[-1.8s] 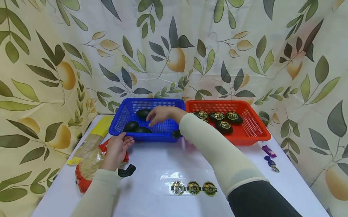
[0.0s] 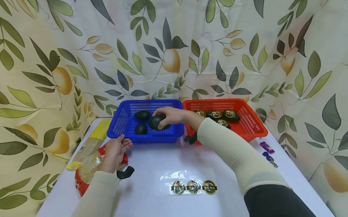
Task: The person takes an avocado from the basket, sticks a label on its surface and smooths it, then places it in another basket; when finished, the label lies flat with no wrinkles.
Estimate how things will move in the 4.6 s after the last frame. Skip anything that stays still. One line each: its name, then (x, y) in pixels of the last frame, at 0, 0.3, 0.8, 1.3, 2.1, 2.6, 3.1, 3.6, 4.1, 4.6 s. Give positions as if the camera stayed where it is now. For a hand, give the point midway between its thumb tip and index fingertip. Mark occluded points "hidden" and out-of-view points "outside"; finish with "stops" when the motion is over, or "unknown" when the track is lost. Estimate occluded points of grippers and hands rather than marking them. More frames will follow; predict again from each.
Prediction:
dark green avocado: (158, 122) (166, 131) (174, 153) (173, 148) stops
round gold and black label: (178, 187) (178, 187) (178, 187) (178, 187) (178, 187) (178, 187) (179, 189) (181, 176) (176, 154) (173, 146)
left hand: (130, 135) (130, 134) (130, 134) (130, 135) (167, 166) (176, 186) (176, 186) (180, 177) (179, 156) (175, 146)
right hand: (161, 123) (170, 131) (179, 153) (179, 148) (187, 162) (180, 191) (182, 187) (186, 170) (188, 156) (185, 147)

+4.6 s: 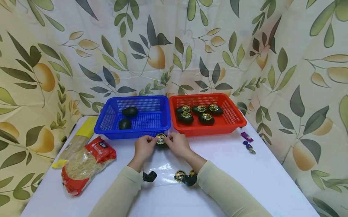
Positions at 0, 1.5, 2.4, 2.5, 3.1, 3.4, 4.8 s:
dark green avocado: (161, 142) (162, 146) (161, 146) (161, 146) (178, 152) (203, 145) (221, 114)
round gold and black label: (161, 139) (162, 143) (160, 145) (160, 145) (177, 152) (203, 145) (218, 113)
left hand: (163, 139) (165, 139) (159, 143) (157, 144) (167, 141) (182, 135) (187, 131)
right hand: (172, 140) (167, 141) (163, 146) (163, 146) (180, 152) (205, 145) (222, 114)

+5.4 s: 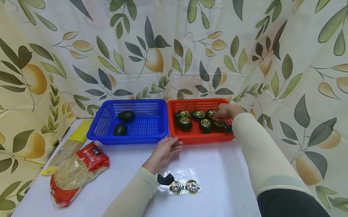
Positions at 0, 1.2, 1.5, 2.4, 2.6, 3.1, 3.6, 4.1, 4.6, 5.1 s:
dark green avocado: (126, 116) (125, 115) (124, 116) (150, 138) (156, 151) stops
left hand: (184, 139) (116, 136) (115, 136) (115, 135) (115, 136) (115, 136) (133, 146) (175, 187) stops
right hand: (220, 117) (132, 113) (130, 116) (157, 138) (163, 150) (165, 148) (173, 150) (183, 189) (180, 192) (180, 182)

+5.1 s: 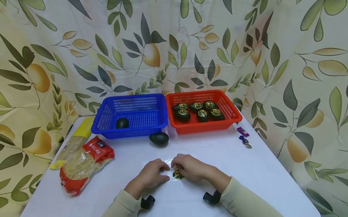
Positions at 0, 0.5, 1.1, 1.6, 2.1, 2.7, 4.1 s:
round gold and black label: (178, 174) (175, 170) (168, 157) (161, 138) (160, 138) (162, 142) (164, 141)
left hand: (176, 174) (177, 172) (171, 157) (164, 137) (162, 138) (163, 143) (165, 140)
right hand: (181, 168) (180, 161) (174, 151) (172, 139) (171, 139) (172, 139) (167, 143)

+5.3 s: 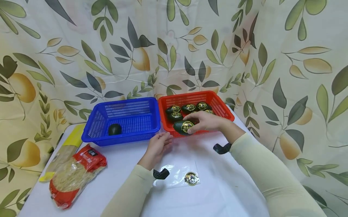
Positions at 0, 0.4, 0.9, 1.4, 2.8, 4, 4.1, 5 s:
dark green avocado: (184, 127) (178, 115) (175, 121) (173, 124) hidden hidden hidden (173, 124)
dark green avocado: (115, 130) (115, 130) (115, 130) (115, 130) (112, 129) (128, 124) (133, 126) (154, 146)
round gold and black label: (187, 127) (181, 112) (177, 120) (178, 124) hidden hidden hidden (177, 124)
left hand: (176, 134) (175, 131) (176, 131) (174, 132) (110, 136) stops
right hand: (191, 126) (188, 113) (182, 121) (178, 122) (118, 129) (135, 125) (140, 127) (160, 144)

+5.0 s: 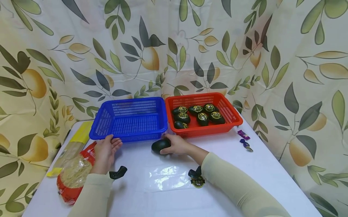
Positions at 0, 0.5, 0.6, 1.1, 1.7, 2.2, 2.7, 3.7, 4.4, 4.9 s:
round gold and black label: (198, 181) (198, 181) (198, 181) (198, 181) (198, 184) (186, 170) (169, 150) (164, 143) (165, 144) (163, 147)
left hand: (118, 134) (125, 138) (137, 143) (193, 181) (195, 182) (187, 171) (170, 154) (166, 144) stops
right hand: (167, 145) (174, 145) (179, 149) (202, 179) (205, 181) (194, 166) (180, 150) (176, 141) (171, 144) (170, 146)

